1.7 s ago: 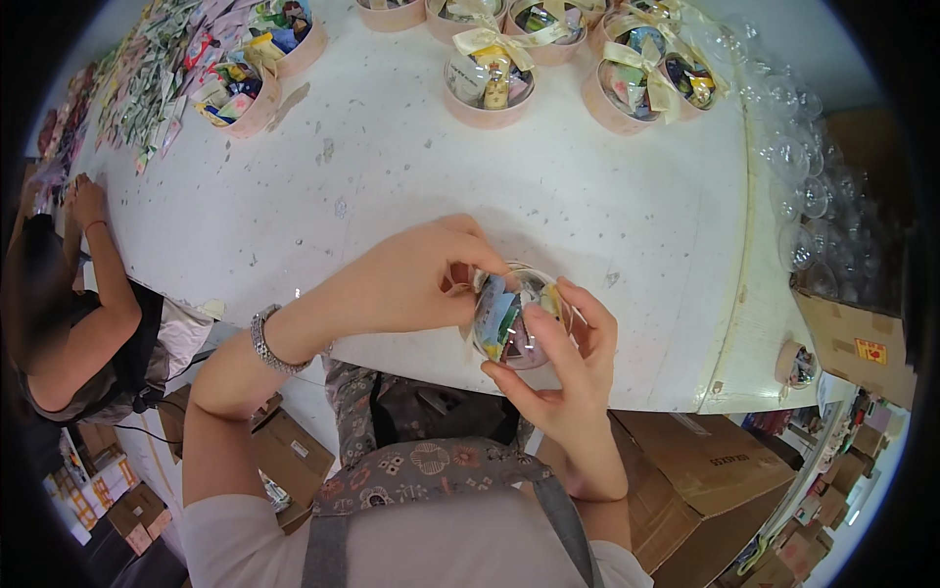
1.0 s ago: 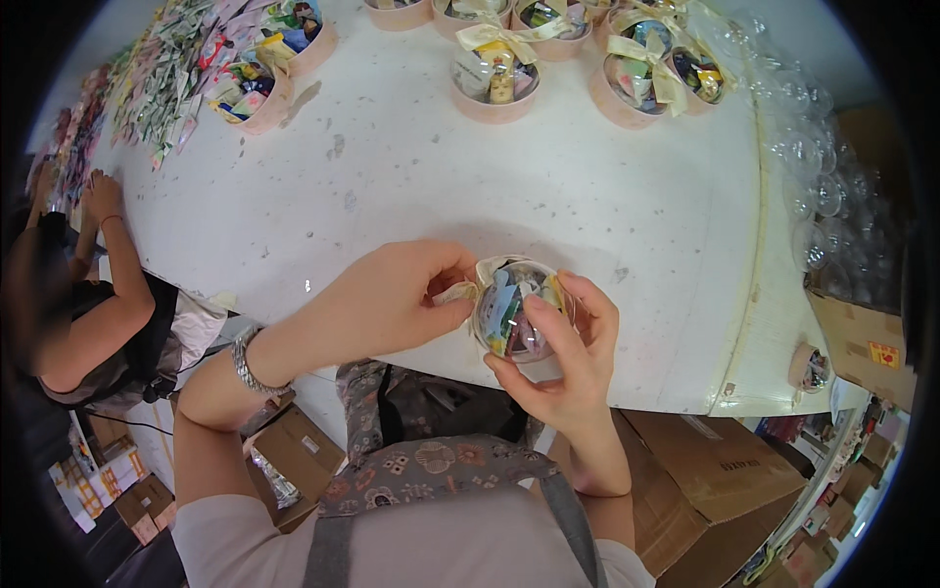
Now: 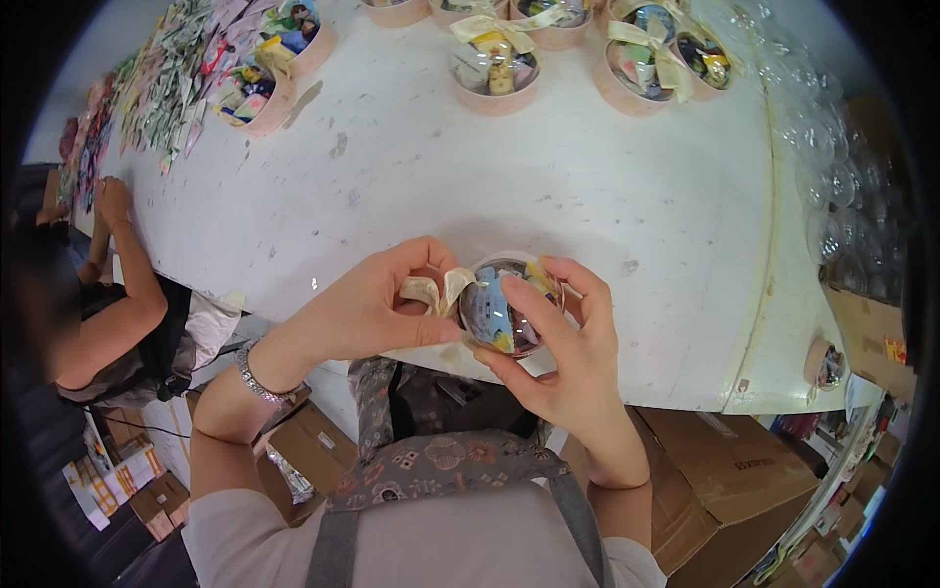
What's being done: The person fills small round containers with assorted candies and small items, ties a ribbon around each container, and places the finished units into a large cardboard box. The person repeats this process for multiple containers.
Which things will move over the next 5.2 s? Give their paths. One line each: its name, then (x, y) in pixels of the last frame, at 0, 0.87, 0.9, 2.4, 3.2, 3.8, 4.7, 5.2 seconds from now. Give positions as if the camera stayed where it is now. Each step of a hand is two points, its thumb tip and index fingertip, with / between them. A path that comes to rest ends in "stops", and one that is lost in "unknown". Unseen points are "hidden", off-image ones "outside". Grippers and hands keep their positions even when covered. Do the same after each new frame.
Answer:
round pink candy container with cream bow: (507, 307) (439, 302) (441, 303) (426, 300) (417, 302) (438, 272) (439, 244) (461, 245)
clear plastic dome lid: (507, 309) (439, 303) (442, 304) (425, 301) (416, 301) (437, 267) (439, 242) (461, 242)
left hand: (459, 338)/(458, 287) (455, 366)/(432, 238) (457, 371)/(439, 246) (421, 359)/(434, 221) (436, 360)/(400, 264) (432, 326)/(406, 273) (427, 244)/(446, 197) (453, 303)/(455, 187)
right hand: (493, 350)/(505, 285) (471, 365)/(472, 279) (474, 365)/(475, 278) (462, 339)/(443, 269) (473, 343)/(470, 301) (476, 323)/(493, 272) (465, 252)/(470, 207) (469, 300)/(469, 190)

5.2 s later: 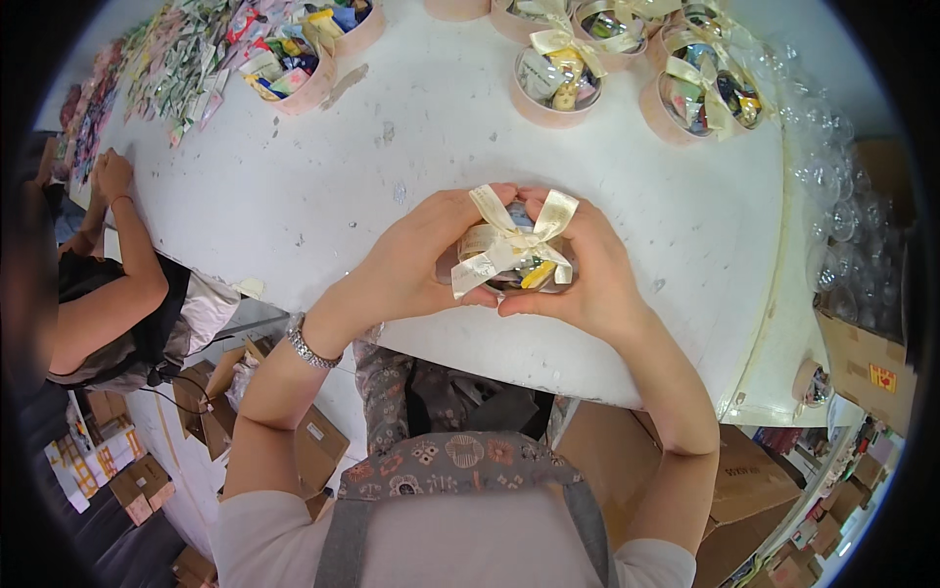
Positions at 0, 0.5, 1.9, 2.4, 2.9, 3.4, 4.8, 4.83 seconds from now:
round pink candy container with cream bow: (517, 253) (514, 268) (613, 76) stops
round pink candy container with cream bow: (288, 76) (288, 76) (544, 314) (583, 336) (581, 336) (585, 334) (572, 304) (569, 302)
clear plastic dome lid: (517, 250) (513, 265) (616, 68) stops
clear plastic dome lid: hidden hidden (670, 297) (599, 350) (581, 339) (585, 337) (560, 301) (558, 299)
left hand: (493, 307)/(508, 193) (494, 337)/(515, 205) (511, 350)/(548, 282) (508, 356)/(555, 317) (533, 315)/(539, 290) (542, 301)/(541, 284) (536, 337)/(536, 279) (538, 338)/(537, 278)
right hand: (509, 305)/(526, 198) (502, 321)/(519, 230) (642, 302)/(691, 256) (557, 402)/(618, 333) (541, 381)/(582, 341) (547, 379)/(589, 337) (528, 355)/(593, 251) (530, 355)/(594, 250)

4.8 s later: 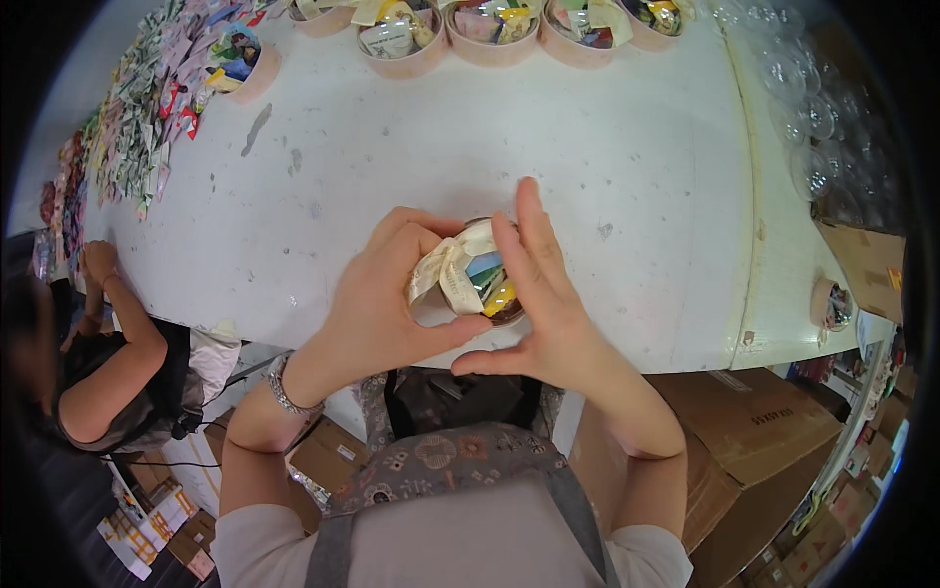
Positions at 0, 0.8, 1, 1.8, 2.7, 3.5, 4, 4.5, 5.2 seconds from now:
round pink candy container with cream bow: (479, 275) (476, 260) (478, 261) (478, 259) (469, 250) (486, 270) (484, 269) (487, 268) (495, 258)
clear plastic dome lid: (480, 275) (475, 260) (477, 260) (477, 257) (466, 249) (485, 268) (482, 268) (484, 268) (493, 256)
left hand: (474, 320)/(456, 258) (469, 319)/(458, 223) (469, 316)/(477, 228) (469, 316)/(471, 194) (473, 319)/(463, 160) (495, 326)/(487, 187) (501, 327)/(487, 173) (498, 333)/(471, 170) (502, 337)/(455, 150)
right hand: (469, 339)/(493, 213) (499, 312)/(500, 213) (506, 309)/(504, 212) (507, 308)/(505, 211) (503, 311)/(514, 180) (486, 330)/(497, 214) (482, 331)/(497, 202) (470, 336)/(500, 200) (499, 324)/(524, 161)

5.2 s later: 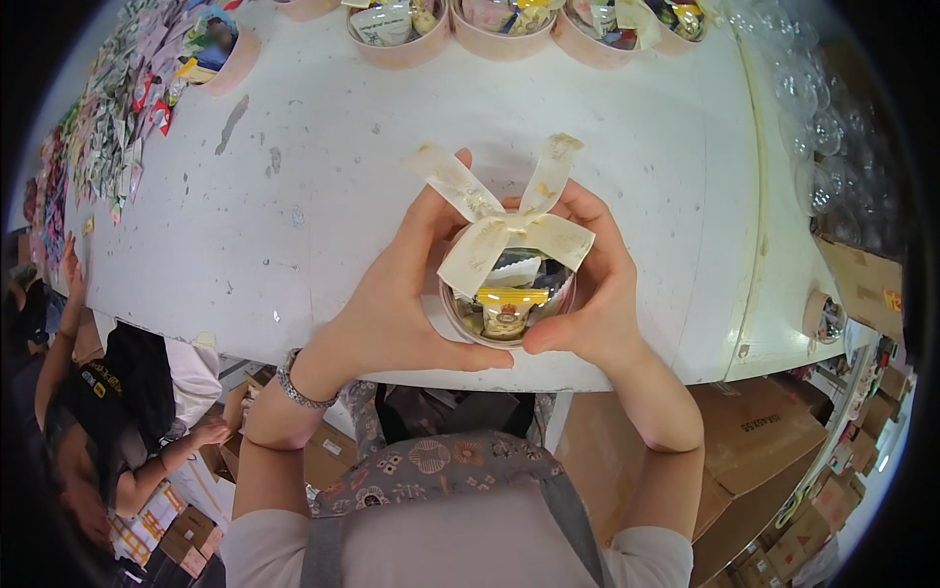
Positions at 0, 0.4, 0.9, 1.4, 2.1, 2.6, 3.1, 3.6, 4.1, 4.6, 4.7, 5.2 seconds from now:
round pink candy container with cream bow: (508, 287) (507, 291) (476, 270) (478, 270) (527, 116) (517, 71) stops
round pink candy container with blue packet: (222, 56) (222, 56) (222, 56) (222, 56) (217, 40) (326, 206) (435, 262) (450, 289) (452, 285) (454, 287) (456, 286) (443, 285)
clear plastic dome lid: (508, 287) (514, 288) (474, 269) (478, 269) (526, 111) (519, 61) stops
clear plastic dome lid: hidden hidden hidden hidden hidden (755, 32) (726, 144) (642, 217) (644, 229) stops
left hand: (509, 364)/(461, 155) (532, 373)/(488, 201) (473, 320)/(476, 202) (469, 331)/(476, 200) (257, 46)/(170, 36) (388, 271)/(254, 192) (421, 320)/(373, 193) (407, 344)/(394, 256) (407, 309)/(413, 264) (410, 308)/(463, 258) (425, 306)/(464, 258) (427, 314)/(442, 236)
right hand: (510, 357)/(539, 171) (593, 333)/(537, 166) (484, 338)/(490, 218) (499, 332)/(498, 195) (492, 151)/(542, 39) (747, 41)/(783, 33) (754, 141)/(748, 103) (652, 235)/(658, 210) (622, 247)/(658, 232) stops

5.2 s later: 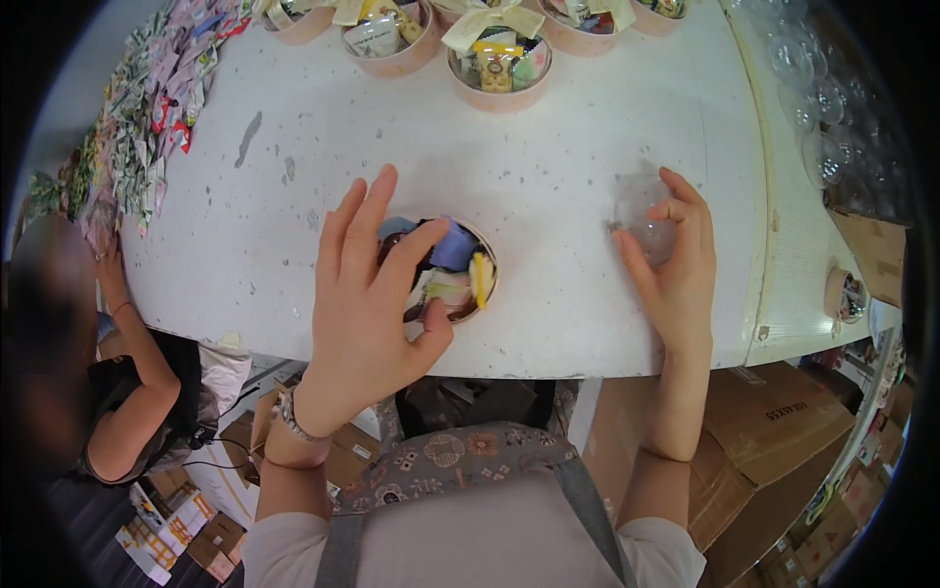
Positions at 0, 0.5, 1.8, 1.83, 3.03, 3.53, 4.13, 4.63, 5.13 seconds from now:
round pink candy container with blue packet: (442, 272) (435, 271) (458, 284) (456, 283) (459, 287) (455, 278) (437, 269) (297, 200) (282, 153)
left hand: (432, 303)/(439, 227) (402, 308)/(390, 254) (448, 347)/(407, 261) (452, 347)/(419, 266) (419, 301)/(439, 256) (428, 291)/(466, 253) (446, 305)/(382, 201) (296, 209)/(239, 153) (237, 156)/(228, 121)
right hand: (626, 233)/(658, 216) (470, 339)/(463, 219) (478, 332)/(460, 269) (472, 338)/(454, 273) (458, 348)/(475, 229) (461, 339)/(477, 227) (473, 327)/(484, 192) (339, 246)/(310, 139) (312, 198)/(304, 94)

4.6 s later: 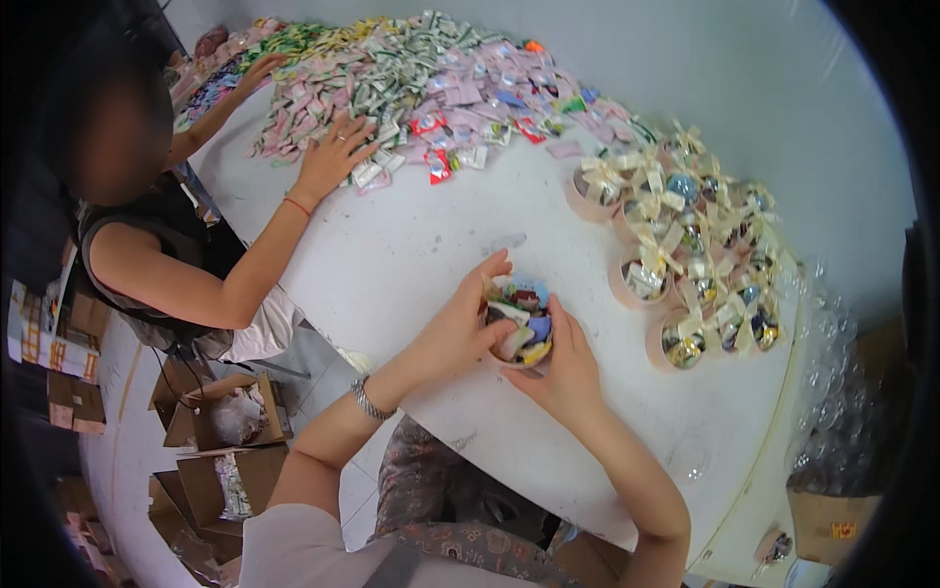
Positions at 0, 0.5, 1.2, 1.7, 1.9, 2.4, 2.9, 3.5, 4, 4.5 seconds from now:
round pink candy container with blue packet: (519, 326) (521, 280) (509, 273) (514, 268) stops
left hand: (507, 328)/(500, 252) (486, 245)/(486, 206) (271, 303)/(283, 269) (487, 306)/(499, 298) (502, 310)/(512, 305) (498, 529)/(573, 485) (586, 454)/(617, 407) outside (392, 43)/(365, 29) (269, 13)/(273, 17)
right hand: (506, 371)/(555, 297) (504, 321)/(563, 258) (508, 313)/(573, 249) (514, 307)/(575, 250) (521, 309)/(581, 251) (510, 325)/(563, 257) (509, 317)/(565, 251) stops

